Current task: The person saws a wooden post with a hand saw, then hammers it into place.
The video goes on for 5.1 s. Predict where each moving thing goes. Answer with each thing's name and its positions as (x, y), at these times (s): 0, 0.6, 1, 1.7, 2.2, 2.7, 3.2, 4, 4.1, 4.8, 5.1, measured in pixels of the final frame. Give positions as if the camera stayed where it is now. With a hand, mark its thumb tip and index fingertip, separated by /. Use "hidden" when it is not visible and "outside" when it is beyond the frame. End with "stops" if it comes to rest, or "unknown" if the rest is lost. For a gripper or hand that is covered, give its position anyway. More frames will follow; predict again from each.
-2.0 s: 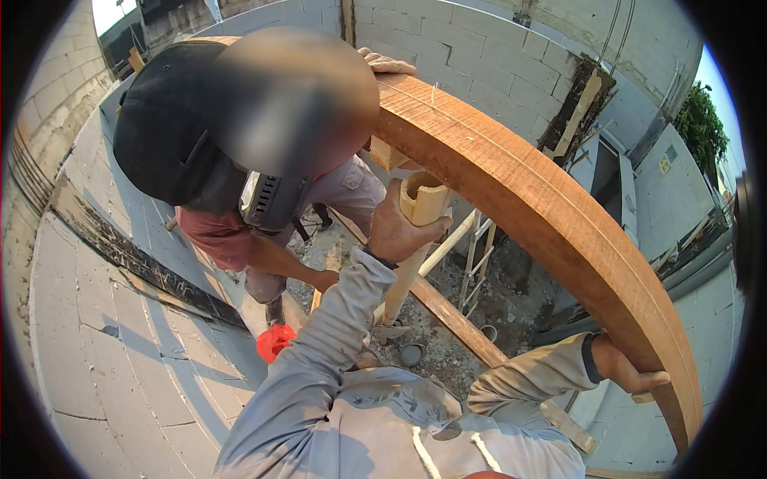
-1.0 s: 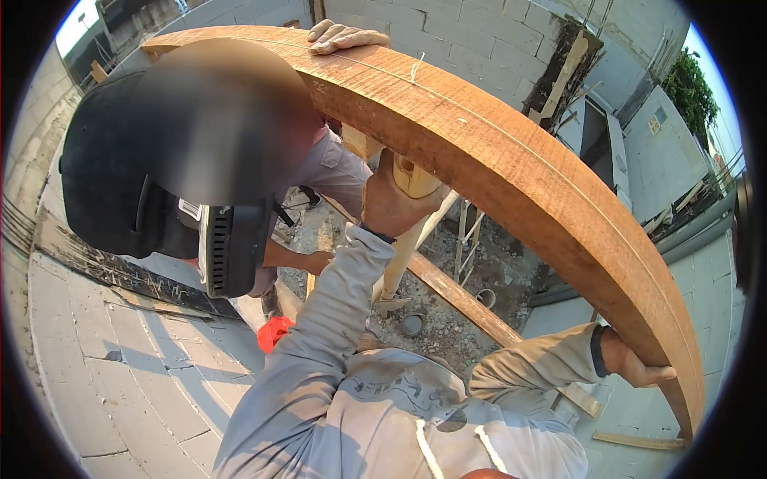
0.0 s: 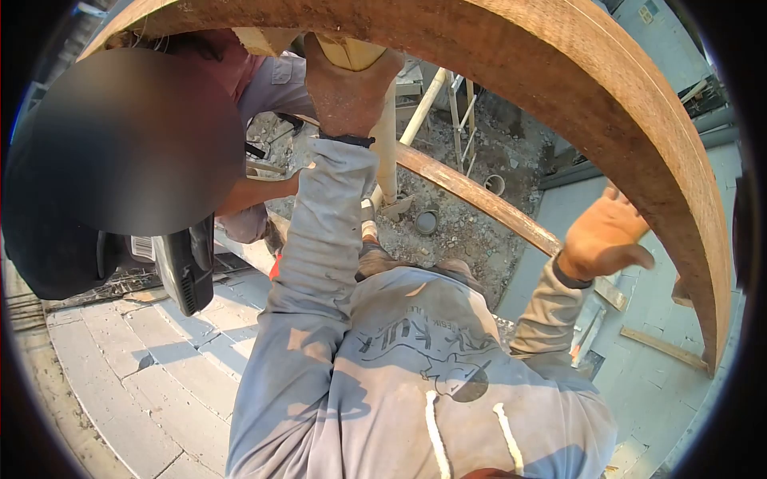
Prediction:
notched bamboo pole: (355, 56) (353, 64) (389, 131) (467, 222) (487, 201) (478, 183) (431, 192) (355, 173) (345, 183) (267, 126) (269, 115)
left hand: (398, 43)/(351, 20) (407, 55)/(353, 23) (438, 136)/(381, 91) (492, 266)/(450, 173) (525, 236)/(479, 141) (527, 219)/(479, 123) (506, 253)/(386, 126) (383, 220)/(365, 122) (375, 223)/(355, 121) (311, 101)/(250, 99) (316, 84)/(257, 80)
right hand: (653, 267)/(664, 185) (722, 290)/(718, 223) (714, 266)/(722, 206) (468, 250)/(438, 173) (526, 222)/(447, 151) (495, 199)/(447, 141) (483, 117)/(393, 137) (364, 227)/(352, 156) (367, 225)/(343, 162) (302, 179)/(300, 123) (538, 146)/(555, 100)

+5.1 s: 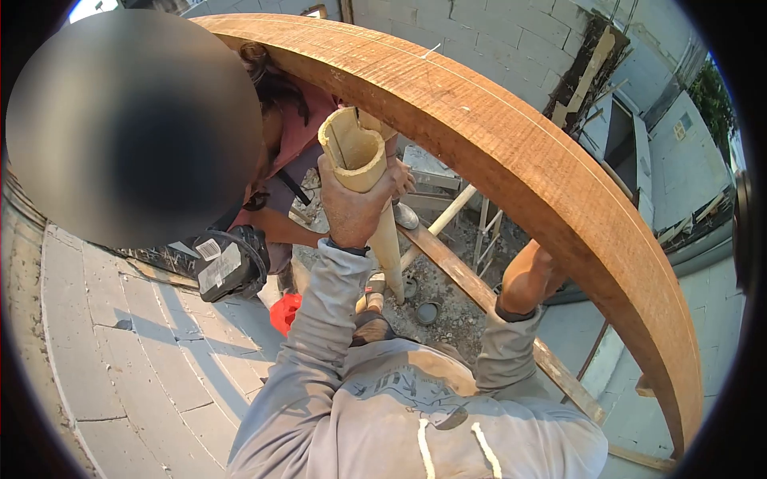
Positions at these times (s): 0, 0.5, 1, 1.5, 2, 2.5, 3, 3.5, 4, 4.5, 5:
right hand: (541, 253)/(562, 221) (645, 310)/(654, 288) (639, 323)/(662, 260) (637, 304)/(660, 291) (644, 305)/(659, 282) (638, 299)/(662, 290) (646, 295)/(662, 272) (646, 304)/(661, 283) (645, 307)/(658, 294) (653, 315)/(668, 298) (657, 311)/(671, 295)

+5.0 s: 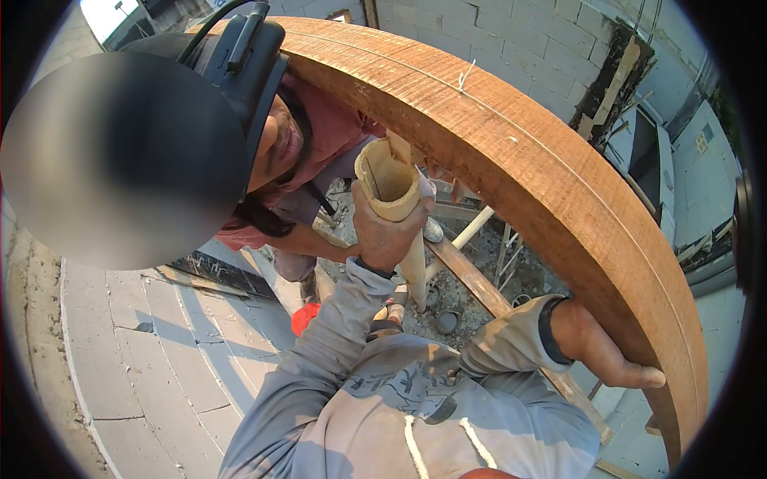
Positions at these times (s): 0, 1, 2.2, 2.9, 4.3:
left hand: (430, 200)/(387, 173) (420, 196)/(379, 158) (429, 190)/(387, 164) (421, 193)/(386, 163) (429, 197)/(394, 165)
right hand: (661, 373)/(680, 345) (665, 375)/(679, 338) (612, 356)/(647, 305) (630, 463)/(674, 410) (647, 357)/(680, 296)

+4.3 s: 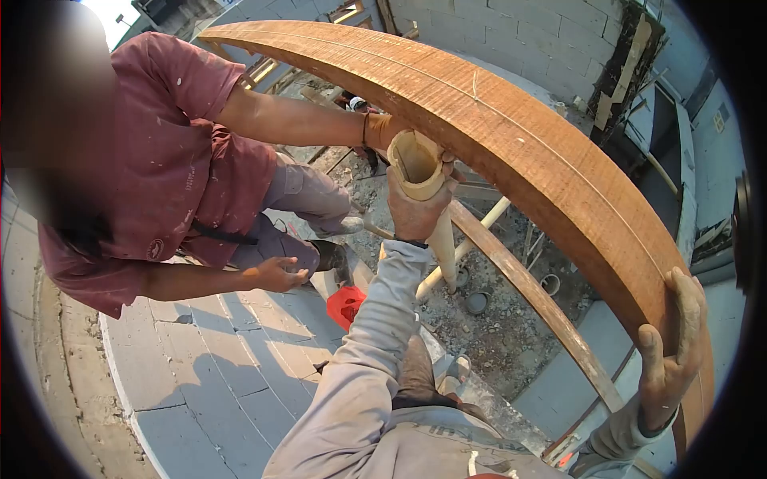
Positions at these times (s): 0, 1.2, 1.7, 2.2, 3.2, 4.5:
left hand: (455, 185)/(422, 157) (451, 201)/(422, 169) (451, 200)/(421, 172) (446, 199)/(419, 164) (445, 188)/(417, 158) (446, 197)/(421, 165)
right hand: (645, 330)/(677, 277) (488, 103)/(512, 101) (478, 67)/(493, 74) (471, 48)/(487, 56) (468, 43)/(485, 48) (637, 370)/(624, 349)

